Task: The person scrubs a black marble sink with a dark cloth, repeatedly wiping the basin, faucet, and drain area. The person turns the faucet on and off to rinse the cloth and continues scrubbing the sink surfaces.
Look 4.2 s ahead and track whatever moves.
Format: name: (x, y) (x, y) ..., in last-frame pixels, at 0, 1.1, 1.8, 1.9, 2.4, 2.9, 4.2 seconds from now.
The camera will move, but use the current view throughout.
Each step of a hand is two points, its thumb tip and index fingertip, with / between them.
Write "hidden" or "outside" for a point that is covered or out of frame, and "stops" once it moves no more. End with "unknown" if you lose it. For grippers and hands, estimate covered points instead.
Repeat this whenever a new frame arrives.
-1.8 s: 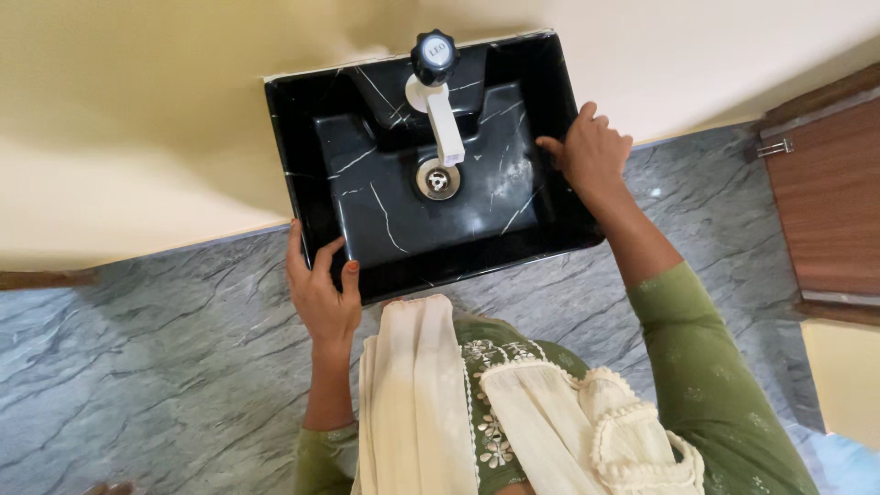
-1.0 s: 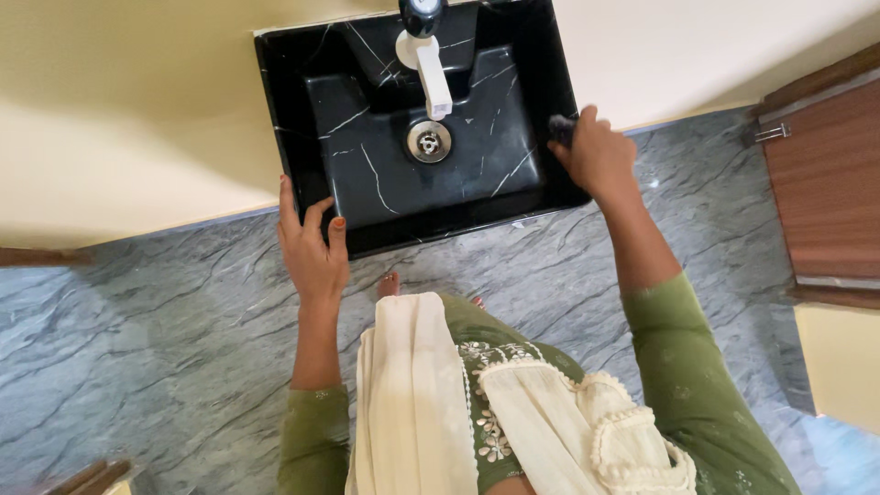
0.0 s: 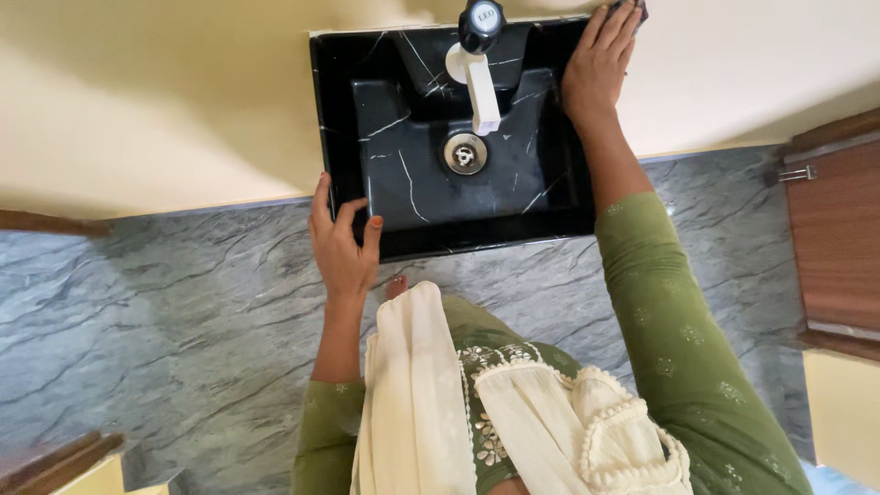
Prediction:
dark cloth: (628, 12) (558, 80) (391, 211) (367, 190) (333, 117) (320, 196) (335, 111)
left hand: (380, 212)/(366, 203) (347, 219)/(349, 201) (320, 252)/(313, 201) (320, 254)/(313, 203) (314, 265)/(307, 209) (304, 275)/(269, 205) (299, 262)/(295, 201)
right hand: (589, 48)/(610, 6) (540, 106)/(537, 70) (416, 227)/(382, 211) (396, 205)/(365, 188) (359, 143)/(329, 115) (352, 223)/(314, 206) (343, 141)/(326, 116)

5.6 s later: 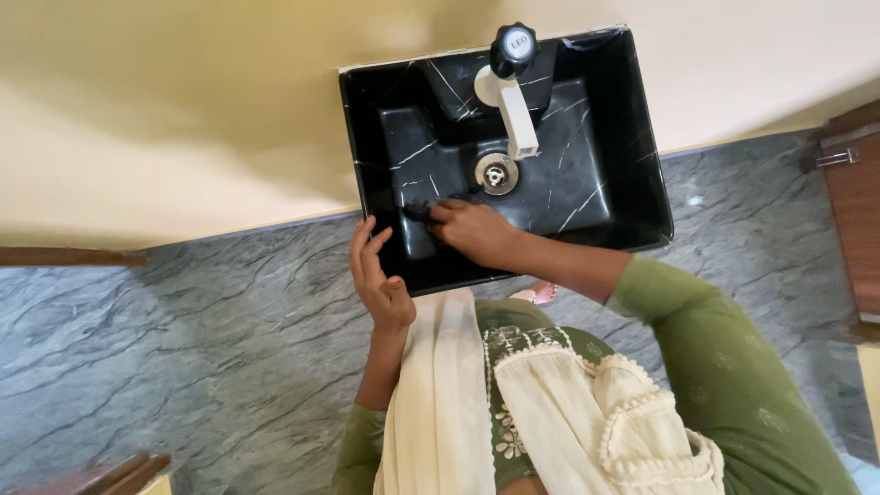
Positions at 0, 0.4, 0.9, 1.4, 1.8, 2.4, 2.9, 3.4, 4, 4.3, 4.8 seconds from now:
dark cloth: (424, 214) (473, 146) (571, 142) (572, 163) (578, 71) (543, 190) (567, 103) (552, 28) (593, 22) outside outside
left hand: (391, 281)/(387, 230) (390, 281)/(392, 234) (405, 272)/(409, 231) (409, 270)/(407, 233) (395, 271)/(395, 236) (406, 265)/(416, 238) (411, 255)/(410, 233) (449, 55)/(479, 43) (554, 14)/outside (545, 48)/outside (543, 44)/outside
right hand: (449, 236)/(436, 230) (498, 172)/(488, 158) (578, 178)/(566, 166) (582, 170)/(575, 174) (573, 96)/(578, 73) (568, 213)/(543, 202) (575, 110)/(579, 94) (558, 38)/outside (602, 26)/outside (579, 20)/outside outside

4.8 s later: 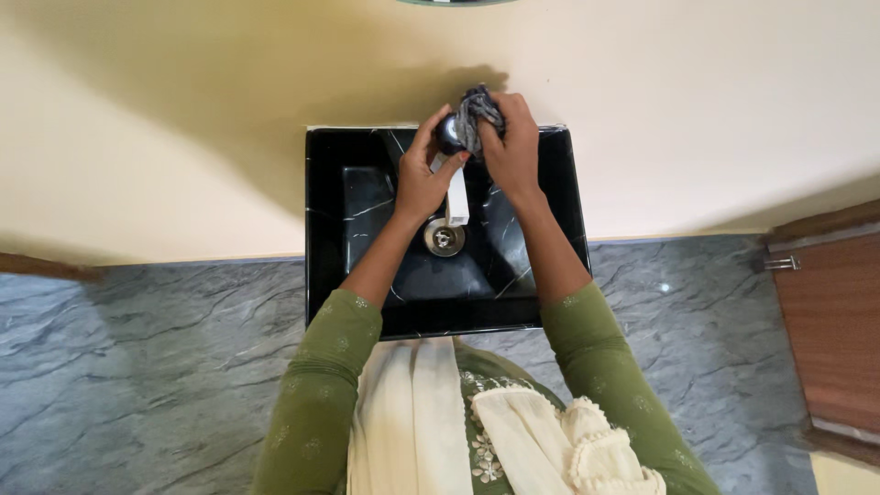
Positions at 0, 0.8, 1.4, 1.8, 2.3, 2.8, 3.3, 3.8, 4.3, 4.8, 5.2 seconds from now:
dark cloth: (478, 117) (477, 146) (490, 138) (481, 125) (479, 140) (471, 184) (478, 149) (436, 160) (398, 162) (444, 283) (506, 191)
left hand: (465, 161)/(446, 113) (451, 156)/(437, 111) (457, 155)/(434, 112) (453, 156)/(429, 112) (449, 160)/(433, 120) (418, 153)/(436, 134) (414, 149)/(436, 134) (311, 117)/(361, 101) (306, 115)/(361, 119) (357, 120)/(379, 128) (413, 162)/(407, 139)
right hand: (483, 124)/(485, 100) (455, 161)/(478, 131) (479, 137)/(485, 117) (477, 139)/(477, 112) (483, 154)/(483, 130) (480, 216)/(463, 191) (468, 170)/(458, 156) (463, 179)/(445, 151) (379, 184)/(387, 161) (448, 289)/(443, 266) (466, 244)/(486, 199)

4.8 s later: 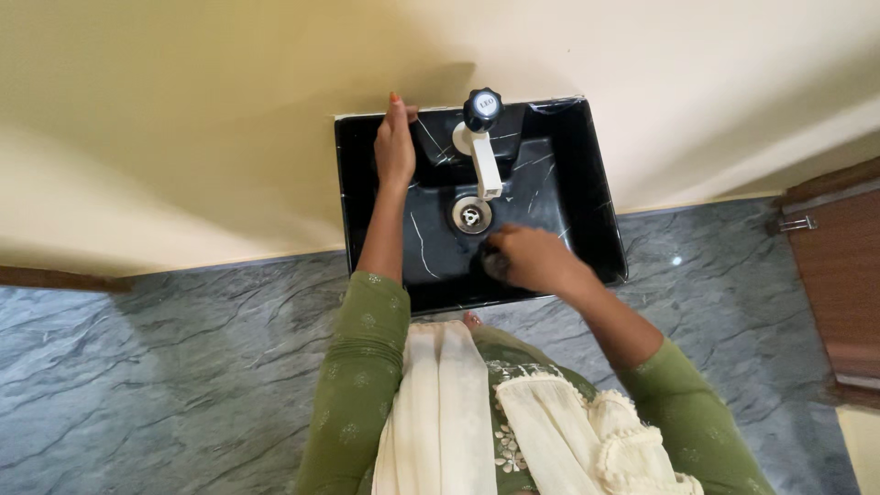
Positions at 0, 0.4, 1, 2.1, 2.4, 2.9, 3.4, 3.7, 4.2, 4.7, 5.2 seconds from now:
dark cloth: (495, 260) (544, 162) (524, 207) (486, 209) (510, 204) (474, 259) (422, 209) (390, 229) (387, 181) (477, 243) (507, 195)
left hand: (395, 99)/(414, 107) (452, 139)/(445, 116) (455, 140)/(450, 112) (451, 175)/(444, 124) (453, 173)/(446, 123) (441, 142)/(438, 127) (385, 105)/(400, 111) (335, 94)/(360, 102) (358, 97)/(371, 111) (444, 139)/(420, 111) (447, 165)/(431, 127)
right hand: (500, 265)/(492, 243) (506, 220)/(523, 173) (523, 226)/(503, 204) (501, 202)/(484, 192) (516, 210)/(503, 196) (496, 264)/(472, 257) (432, 230)/(419, 219) (402, 244)/(387, 242) (401, 203)/(380, 188) (503, 250)/(475, 243) (511, 205)/(496, 194)

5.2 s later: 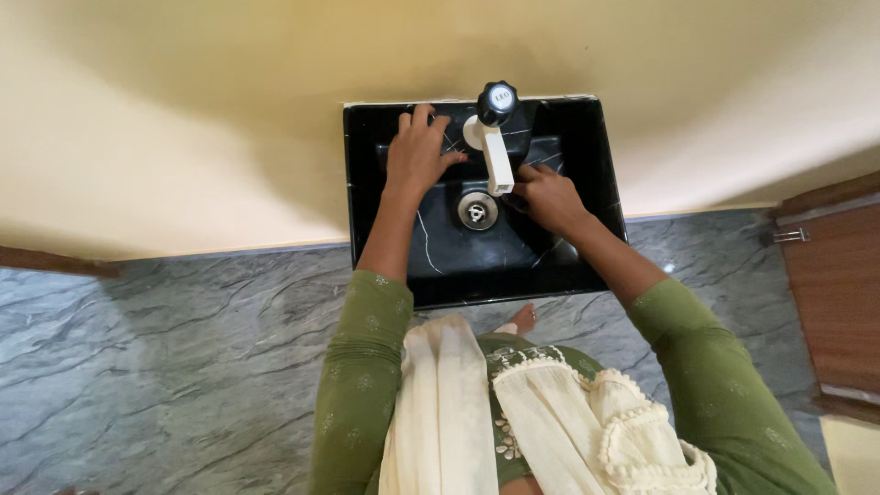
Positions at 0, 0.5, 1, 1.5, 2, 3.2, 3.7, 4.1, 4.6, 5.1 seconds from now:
dark cloth: (520, 194) (551, 227) (540, 149) (536, 235) (541, 140) (542, 164) (544, 231) (484, 211) (543, 236) (417, 218)
left hand: (461, 161)/(446, 122) (461, 157)/(444, 116) (460, 160)/(446, 119) (460, 157)/(445, 114) (460, 162)/(446, 120) (461, 157)/(448, 115) (462, 156)/(448, 114) (461, 162)/(446, 120) (426, 128)/(406, 100) (386, 116)/(377, 120)
right hand: (523, 204)/(509, 192) (564, 232)/(551, 222) (543, 152)/(541, 142) (556, 240)/(537, 233) (543, 145)/(547, 134) (562, 170)/(544, 160) (547, 241)/(549, 222) (496, 194)/(498, 175) (558, 250)/(545, 231) (429, 217)/(416, 214)

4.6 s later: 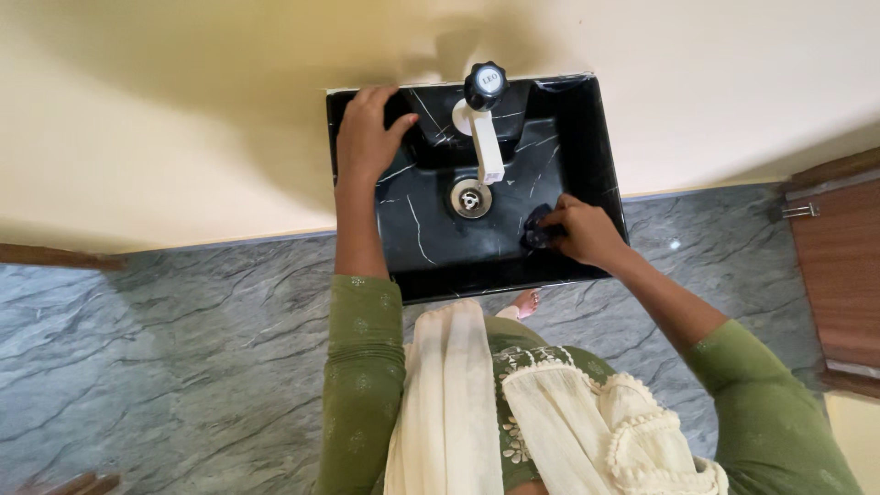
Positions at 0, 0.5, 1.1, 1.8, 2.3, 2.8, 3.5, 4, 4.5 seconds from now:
dark cloth: (538, 230) (408, 213) (391, 225) (510, 197) (530, 184) (530, 232) (522, 163) (554, 215) (582, 103)
left hand: (413, 119)/(392, 91) (373, 107)/(363, 111) (387, 103)/(372, 108) (454, 163)/(438, 127) (448, 160)/(440, 124) (447, 153)/(441, 122) (442, 154)/(438, 122) (448, 148)/(442, 117) (448, 153)/(444, 120)
right hand: (554, 243)/(540, 224) (420, 211)/(407, 208) (411, 236)/(385, 235) (528, 203)/(508, 193) (543, 193)/(528, 182) (553, 236)/(532, 227) (533, 175)/(520, 157) (578, 228)/(561, 222) (568, 125)/(570, 122)

